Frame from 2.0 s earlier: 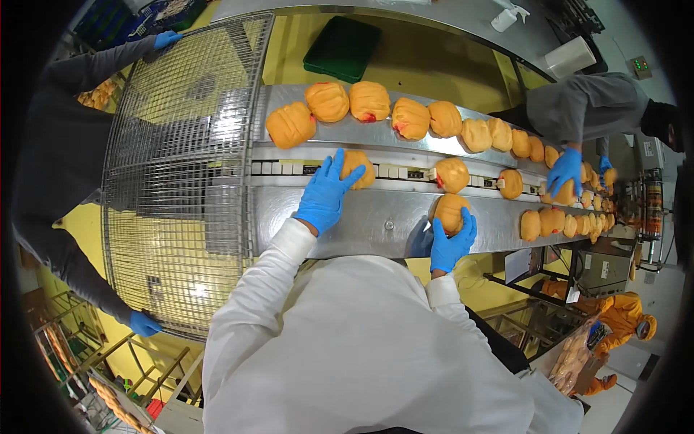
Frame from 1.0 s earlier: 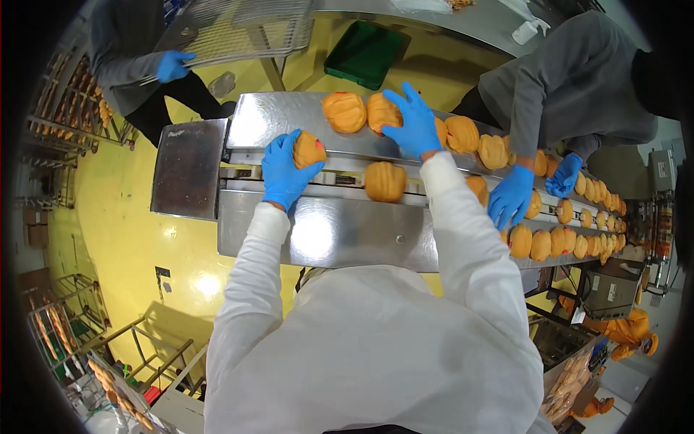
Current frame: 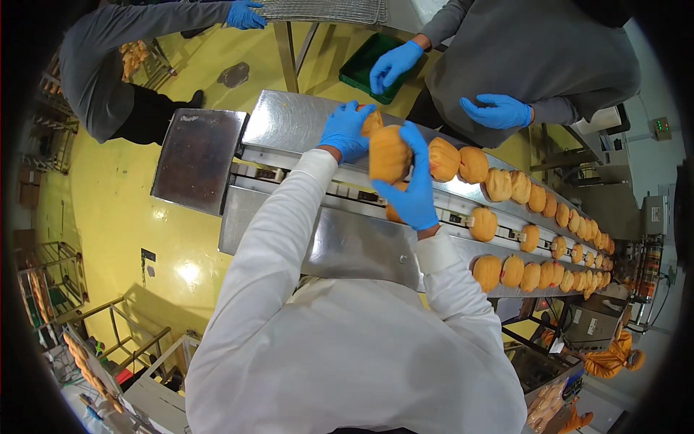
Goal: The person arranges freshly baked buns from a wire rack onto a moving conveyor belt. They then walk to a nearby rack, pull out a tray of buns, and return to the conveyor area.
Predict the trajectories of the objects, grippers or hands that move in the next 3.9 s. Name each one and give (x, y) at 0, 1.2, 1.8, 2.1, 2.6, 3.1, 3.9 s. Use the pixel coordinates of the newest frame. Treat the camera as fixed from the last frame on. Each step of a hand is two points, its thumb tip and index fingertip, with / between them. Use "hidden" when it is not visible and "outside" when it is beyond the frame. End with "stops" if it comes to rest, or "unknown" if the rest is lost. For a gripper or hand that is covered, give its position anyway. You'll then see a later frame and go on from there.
golden bun with red filling: (389, 154) (478, 279) stops
golden bun with red filling: (369, 122) (415, 231) stops
golden bun: (487, 272) (476, 273) (349, 199) (347, 188) stops
left hand: (374, 138)/(370, 107) (301, 204)/(286, 178) (296, 211)/(282, 188) (274, 237)/(257, 216) (344, 248)/(348, 221) (234, 250)/(209, 238) (373, 230)/(395, 228)
right hand: (376, 181)/(400, 133) (467, 271)/(492, 263) (338, 230)/(351, 183) (361, 226)/(359, 197) (433, 251)/(441, 239) (443, 258)/(450, 248) (367, 264)/(365, 236)

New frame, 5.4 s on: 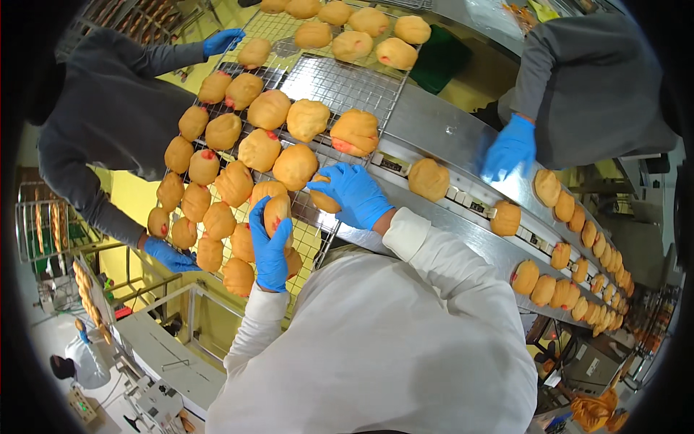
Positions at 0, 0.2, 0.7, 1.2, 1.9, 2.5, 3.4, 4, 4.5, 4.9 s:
golden bun: (325, 193) (351, 189) (430, 170) (453, 191) (453, 191) (453, 191) (453, 191) hidden hidden hidden
golden bun with red filling: (276, 214) (277, 218) (341, 218) (358, 214) (426, 183) (475, 210) (475, 210) (475, 210) hidden hidden
golden bun with red filling: (266, 195) (266, 195) (266, 195) (326, 209) (415, 181) (565, 258) stops
golden bun with red filling: (355, 132) (355, 132) (355, 132) (355, 132) (355, 132) (363, 146) (378, 225) (398, 173) (418, 181) (418, 181)
golden bun with red filling: (525, 277) (525, 277) (525, 277) (525, 277) (525, 277) (477, 257) (401, 171) stops
golden bun: (295, 167) (295, 167) (295, 167) (295, 167) (295, 167) (295, 167) (296, 167) (302, 173) (371, 222) (403, 168)
left hand: (290, 223)/(269, 200) (280, 222)/(269, 201) (357, 234)/(335, 199) (327, 225)/(324, 190) (390, 192)/(397, 159) (355, 158)/(354, 125) (310, 173)/(293, 144) (314, 181)/(294, 155) (292, 163)/(272, 138) (271, 158)/(250, 134)
right hand: (332, 203)/(311, 186) (350, 212)/(343, 174) (400, 204)/(405, 175) (361, 233)/(350, 211) (438, 201)/(439, 183) (462, 264)/(484, 246) (371, 245)/(365, 210) (398, 174)/(412, 148) (381, 232)/(378, 203) (402, 191)/(408, 162)

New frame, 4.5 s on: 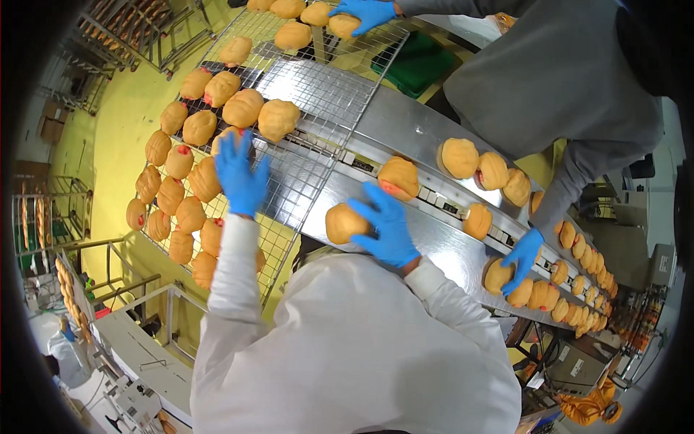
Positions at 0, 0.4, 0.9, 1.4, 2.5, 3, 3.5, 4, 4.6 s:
golden bun: (347, 222) (384, 167) (400, 179) (400, 179) hidden hidden hidden hidden hidden
golden bun with red filling: (229, 144) (236, 143) (271, 154) (427, 184) (531, 250) (531, 250) (531, 250) hidden hidden
golden bun: (499, 276) (499, 276) (499, 276) (463, 267) (416, 185) stops
golden bun: (278, 119) (278, 119) (278, 119) (278, 119) (363, 213) (384, 167) (420, 195) stops
golden bun: (243, 107) (243, 107) (243, 107) (243, 107) (243, 107) (326, 172) (353, 214) (354, 222) (413, 184)
golden bun: hidden hidden hidden hidden hidden (240, 257) (240, 257) (248, 253) (359, 203)
left hand: (266, 158)/(247, 132) (247, 154)/(226, 128) (261, 158)/(256, 146) (389, 209)/(403, 185) (313, 155)/(301, 120) (327, 192)/(323, 161) (264, 279)/(235, 251) (264, 262)/(233, 238) (354, 204)/(333, 165)
right hand: (358, 233)/(355, 202) (381, 191)/(388, 160) (460, 233)/(469, 221) (439, 273)/(477, 253) (361, 228)/(366, 193) (367, 183)/(382, 149) (352, 244)/(344, 206) (354, 248)/(351, 205) (438, 202)/(444, 185)

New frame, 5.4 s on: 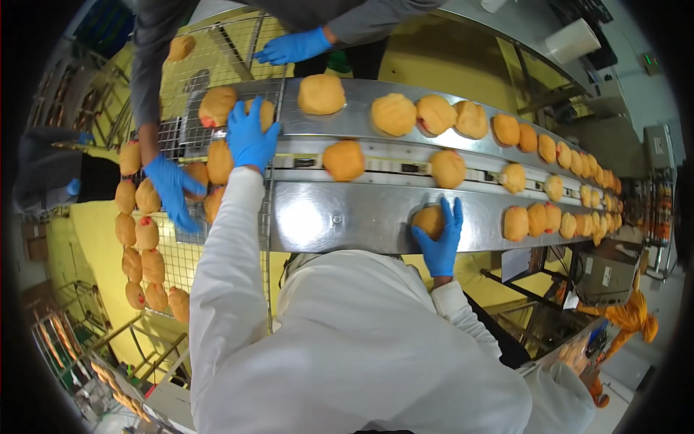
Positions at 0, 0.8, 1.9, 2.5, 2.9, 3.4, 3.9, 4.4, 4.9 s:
golden bun: (429, 222) (347, 158) (347, 158) (347, 158) (347, 158) hidden hidden hidden hidden
golden bun: (258, 114) (319, 195) (350, 160) (350, 160) (350, 160) (350, 160) (350, 160) hidden hidden
golden bun with red filling: hidden (221, 208) (263, 212) (415, 258) (415, 258) (415, 258) (415, 258) (415, 258) hidden
golden bun: hidden hidden (161, 220) (256, 234) (261, 204) (452, 226) stops
golden bun with red filling: hidden hidden (203, 167) (203, 167) (209, 164) (300, 208) (309, 186) (334, 163) (334, 163)
golden bun: hidden hidden hidden (182, 212) (182, 212) (174, 223) (252, 226) (298, 210) (320, 165)
golden bun with red filling: hidden hidden hidden hidden hidden (272, 130) (272, 130) (272, 130) (289, 133)
left hand: (274, 125)/(257, 98) (325, 212)/(311, 176) (248, 205)/(220, 184) (269, 210)/(252, 194) (230, 168)/(197, 151) (216, 204)/(189, 200) (284, 227)/(246, 204) (290, 190)/(272, 169) (309, 141)/(291, 115)
right hand: (415, 229)/(443, 200) (335, 217)/(330, 180) (302, 227)/(290, 188) (310, 227)/(294, 193) (311, 189)/(298, 158) (305, 232)/(291, 195) (316, 208)/(303, 179) (311, 232)/(294, 200) (340, 175)/(329, 149)

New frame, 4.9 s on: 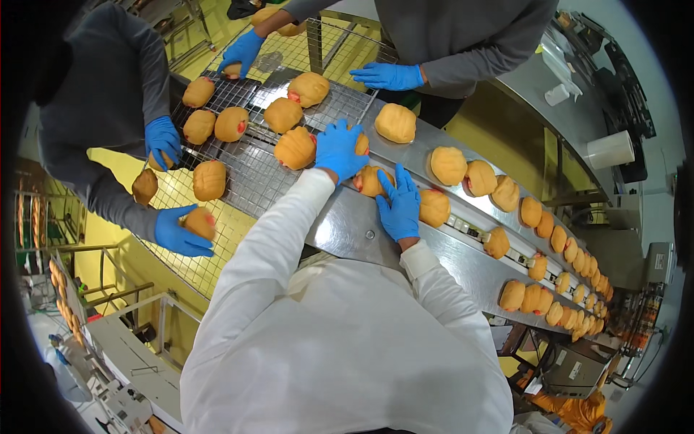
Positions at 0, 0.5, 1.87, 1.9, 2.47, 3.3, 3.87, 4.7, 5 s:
golden bun: (372, 181) (501, 244) (501, 244) (501, 244) (501, 244) hidden hidden hidden hidden
golden bun with red filling: (356, 143) (343, 220) (439, 210) (439, 210) (439, 210) (439, 210) hidden hidden hidden
golden bun with red filling: (295, 148) (302, 140) (384, 182) (384, 182) (384, 182) (384, 182) hidden hidden hidden
golden bun with red filling: hidden (241, 205) (343, 227) (343, 230) (367, 169) (518, 227) stops
golden bun with red filling: hidden hidden (255, 138) (255, 138) (312, 190) (376, 186) (483, 213) stops
golden bun with red filling: hidden hidden (330, 115) (330, 115) (330, 115) (338, 139) (351, 198) (403, 166) (403, 166)
golden bun: hidden hidden hidden hidden hidden (246, 195) (252, 194) (337, 209) (356, 221)
golden bun: hidden hidden hidden hidden hidden hidden hidden (464, 270) (444, 272)
left hand: (368, 158)/(361, 129) (329, 166)/(317, 137) (320, 196)/(305, 168) (311, 181)/(294, 154) (320, 203)/(304, 169) (342, 158)/(330, 122) (270, 204)/(252, 176) (347, 228)/(334, 187) (358, 241)/(356, 197)
right hand: (381, 198)/(382, 172) (345, 237)/(350, 206) (347, 237)/(346, 206) (344, 245)/(342, 214) (362, 183)/(369, 157) (360, 212)/(362, 182) (338, 233)/(339, 203) (429, 210)/(440, 192) (429, 275)/(452, 257)

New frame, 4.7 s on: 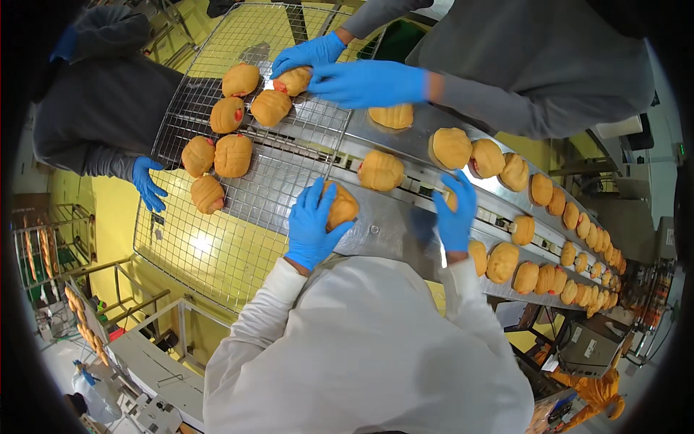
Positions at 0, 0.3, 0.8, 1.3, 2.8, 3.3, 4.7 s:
golden bun: (337, 206) (359, 216) (381, 170) (418, 186) (418, 186) (418, 186) hidden
golden bun: (475, 258) (454, 260) (439, 245) (367, 183) (424, 184) (436, 190) (436, 190)
golden bun: (232, 155) (232, 155) (232, 155) (232, 148) (337, 202) (337, 202) (397, 175)
golden bun with red filling: (207, 194) (207, 194) (207, 194) (207, 194) (196, 182) (195, 160) (380, 218)
golden bun with red filling: hidden hidden hidden hidden (471, 248) (492, 226) (483, 208)
left hand: (351, 224)/(332, 183) (363, 235)/(357, 190) (370, 181)/(373, 158) (252, 158)/(224, 135) (208, 178)/(184, 176) (208, 159)/(189, 149) (397, 177)/(393, 151)
right hand: (435, 197)/(445, 177) (440, 262)/(463, 242) (424, 256)/(447, 227) (363, 201)/(366, 168) (430, 207)/(442, 189) (479, 229)/(503, 216) (377, 233)/(376, 210)

